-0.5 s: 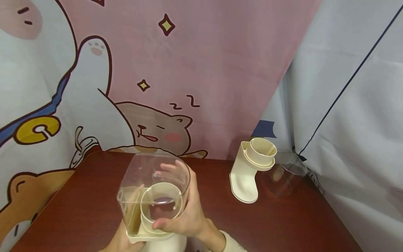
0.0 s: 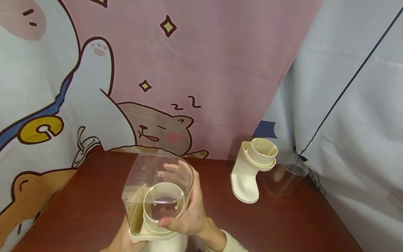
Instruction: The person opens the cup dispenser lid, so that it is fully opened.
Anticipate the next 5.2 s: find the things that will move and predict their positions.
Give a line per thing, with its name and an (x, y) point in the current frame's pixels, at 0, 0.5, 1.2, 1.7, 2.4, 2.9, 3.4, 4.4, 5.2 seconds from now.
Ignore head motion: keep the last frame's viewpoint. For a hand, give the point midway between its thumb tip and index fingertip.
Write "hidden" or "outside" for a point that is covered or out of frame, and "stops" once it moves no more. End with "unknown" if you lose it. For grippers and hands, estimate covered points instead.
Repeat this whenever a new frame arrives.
clear plastic dispenser cover: (158, 190) (159, 192) (155, 190) (156, 189) (169, 179) (200, 160) (206, 150) (209, 169) (208, 169)
right hand: (174, 189) (176, 189) (174, 186) (176, 189) (187, 175) (224, 155) (219, 146) (215, 166) (216, 166)

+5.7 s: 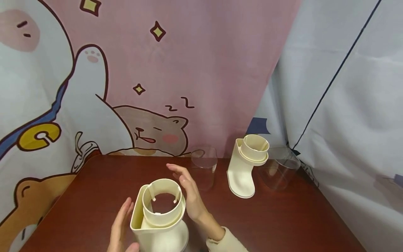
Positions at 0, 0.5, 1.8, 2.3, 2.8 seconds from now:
cream cup dispenser base: (162, 218) (152, 217) (151, 189) (153, 167) (153, 166)
left hand: (138, 219) (129, 193) (140, 159) (145, 140) (140, 138)
right hand: (179, 172) (170, 183) (164, 156) (166, 139) (168, 137)

